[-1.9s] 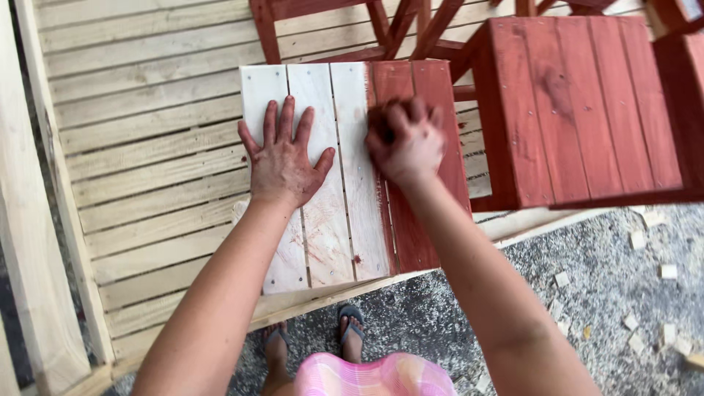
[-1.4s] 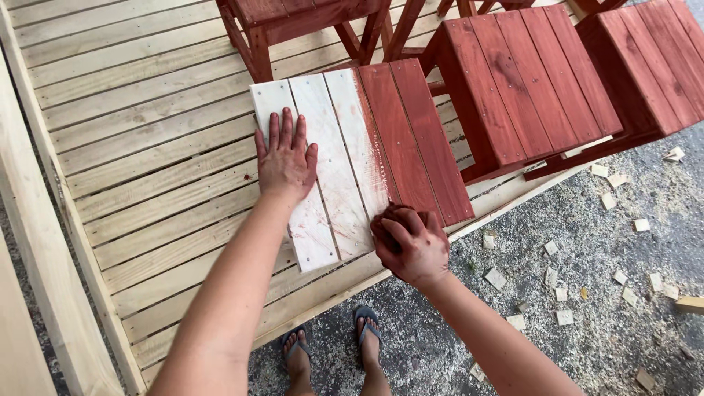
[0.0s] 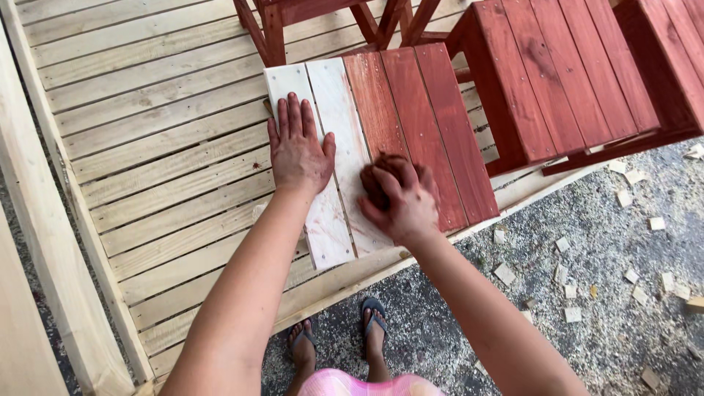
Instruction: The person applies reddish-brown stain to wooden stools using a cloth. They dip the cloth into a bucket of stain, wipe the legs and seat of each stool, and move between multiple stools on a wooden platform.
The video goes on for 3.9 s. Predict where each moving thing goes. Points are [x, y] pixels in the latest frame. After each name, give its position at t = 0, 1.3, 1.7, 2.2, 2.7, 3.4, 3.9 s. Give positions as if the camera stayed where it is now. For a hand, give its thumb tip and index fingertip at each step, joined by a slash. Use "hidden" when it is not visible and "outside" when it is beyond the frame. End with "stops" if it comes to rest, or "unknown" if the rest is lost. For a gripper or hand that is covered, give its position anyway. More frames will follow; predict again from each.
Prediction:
stain-soaked dark brown cloth: [385, 183] [361, 91] [407, 225] [360, 80] [350, 69] [404, 180] [407, 174]
left hand: [331, 133]/[301, 99] [327, 135]/[302, 104] [326, 130]/[303, 99] [333, 141]/[309, 110] [331, 137]/[308, 107] [336, 133]/[324, 106] [396, 170]/[392, 142]
right hand: [363, 202]/[372, 171] [342, 104]/[347, 81] [389, 238]/[392, 216] [339, 86]/[353, 70] [333, 80]/[347, 57] [441, 157]/[410, 166] [436, 152]/[428, 153]

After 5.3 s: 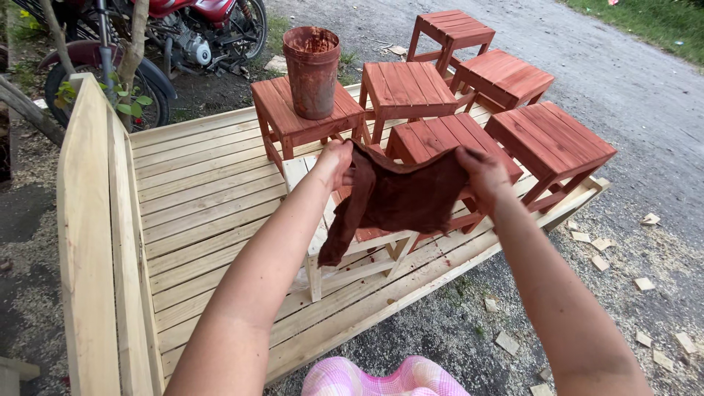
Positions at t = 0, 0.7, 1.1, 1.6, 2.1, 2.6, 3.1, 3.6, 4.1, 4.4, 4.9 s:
stain-soaked dark brown cloth: [396, 196] [375, 200] [408, 205] [415, 192] [419, 201] [402, 194] [374, 195] [354, 222] [340, 154] [342, 220] [329, 228]
left hand: [356, 133]/[361, 141] [368, 120]/[382, 129] [365, 197]/[350, 190] [378, 204]/[402, 189] [371, 202]/[370, 202] [369, 152]/[358, 153] [404, 190]/[387, 154] [363, 182]/[362, 166] [330, 153]/[327, 137] [335, 226]/[335, 214] [306, 204]/[305, 199]
right hand: [457, 147]/[448, 147] [387, 178]/[395, 170] [410, 157]/[404, 152] [445, 156]/[438, 151] [451, 152]/[450, 145] [456, 154]/[452, 149] [406, 171]/[394, 157] [381, 193]/[379, 170] [356, 157]/[359, 131] [361, 229]/[350, 216] [317, 245]/[317, 219]

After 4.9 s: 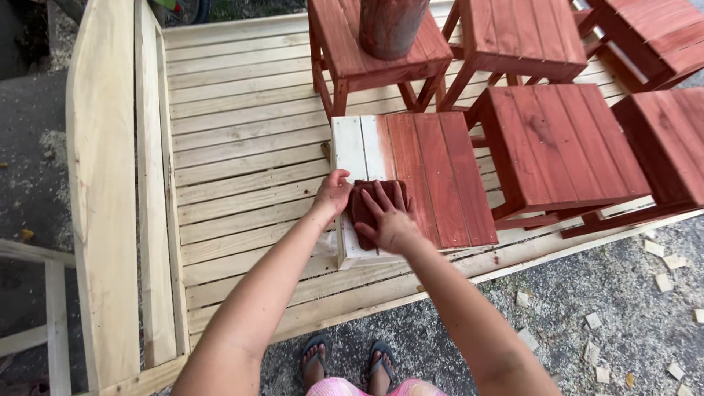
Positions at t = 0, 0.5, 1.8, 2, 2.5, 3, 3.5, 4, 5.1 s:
stain-soaked dark brown cloth: [377, 209] [377, 203] [401, 236] [400, 234] [381, 137] [379, 134] [399, 244] [395, 171] [415, 222]
left hand: [356, 177]/[354, 167] [334, 167]/[331, 160] [345, 174]/[332, 165] [346, 181]/[333, 170] [351, 186]/[332, 177] [347, 176]/[325, 165] [347, 171]/[329, 161] [353, 181]/[330, 170] [356, 176]/[331, 166]
right hand: [359, 228]/[364, 192] [352, 225]/[361, 184] [390, 263]/[392, 221] [377, 253]/[385, 219] [361, 145]/[374, 115] [365, 146]/[369, 111] [383, 259]/[387, 228] [381, 180]/[388, 146] [402, 247]/[413, 203]

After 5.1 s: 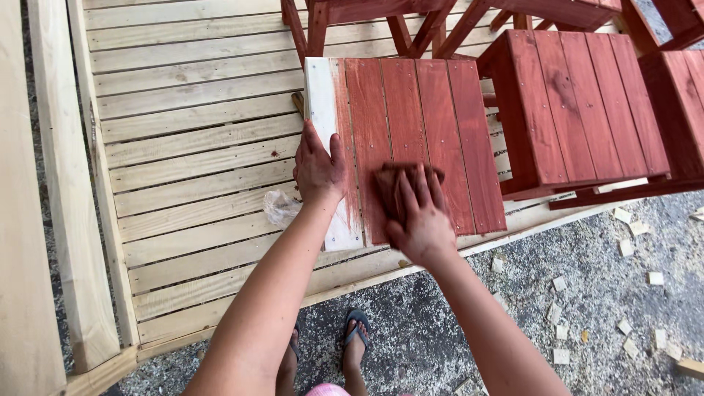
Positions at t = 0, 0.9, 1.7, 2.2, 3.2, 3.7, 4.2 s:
stain-soaked dark brown cloth: [407, 195] [374, 73] [385, 218] [371, 157] [362, 119] [382, 226] [364, 101]
left hand: [336, 136]/[305, 122] [334, 144]/[307, 132] [331, 129]/[311, 117] [335, 148]/[318, 134] [330, 129]/[307, 114] [329, 131]/[310, 115] [335, 152]/[311, 137]
right hand: [390, 223]/[405, 172] [349, 72]/[362, 47] [370, 232]/[372, 194] [352, 162]/[357, 123] [345, 134]/[354, 85] [364, 244]/[371, 197] [346, 111]/[354, 71]

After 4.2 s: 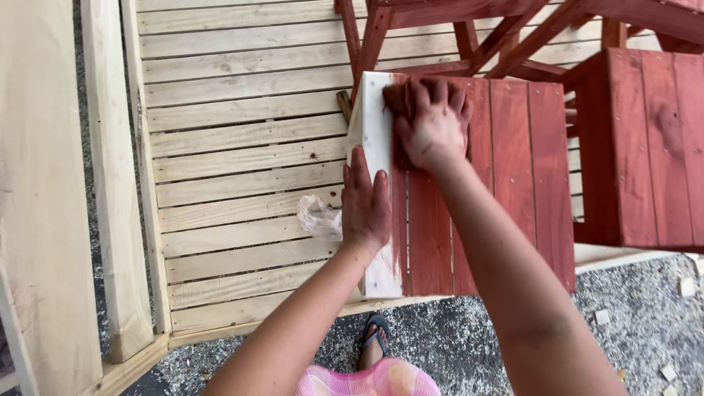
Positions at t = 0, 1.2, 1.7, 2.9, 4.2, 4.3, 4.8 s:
stain-soaked dark brown cloth: [420, 116] [401, 245] [405, 156] [400, 185] [407, 102] [407, 92] [396, 107]
left hand: [383, 174]/[357, 150] [315, 135]/[313, 125] [338, 111]/[352, 114] [359, 96]/[368, 103] [346, 89]/[361, 111] [345, 82]/[363, 103] [339, 73]/[363, 91]
right hand: [399, 125]/[414, 80] [376, 250]/[391, 207] [381, 159]/[400, 112] [373, 204]/[393, 150] [384, 103]/[395, 54] [382, 81]/[391, 49] [370, 130]/[388, 81]

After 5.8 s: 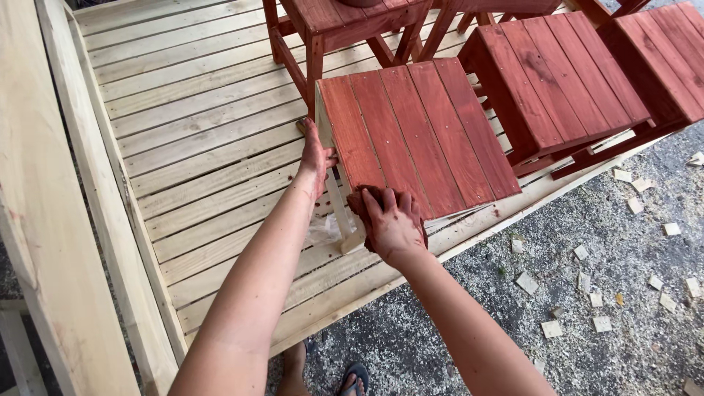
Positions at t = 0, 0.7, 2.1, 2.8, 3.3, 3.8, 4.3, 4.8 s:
stain-soaked dark brown cloth: [380, 215] [340, 89] [387, 217] [348, 110] [338, 101] [355, 165] [393, 230] [415, 219]
left hand: [308, 110]/[315, 119] [240, 99]/[263, 121] [304, 119]/[308, 129] [265, 86]/[283, 104] [263, 94]/[283, 111] [287, 108]/[302, 120] [339, 169]/[358, 173] [340, 184]/[363, 185]
right hand: [366, 222]/[364, 190] [319, 88]/[318, 70] [371, 233]/[371, 209] [327, 112]/[335, 95] [311, 115]/[319, 92] [336, 200]/[340, 156] [385, 255]/[373, 223] [405, 240]/[398, 211]

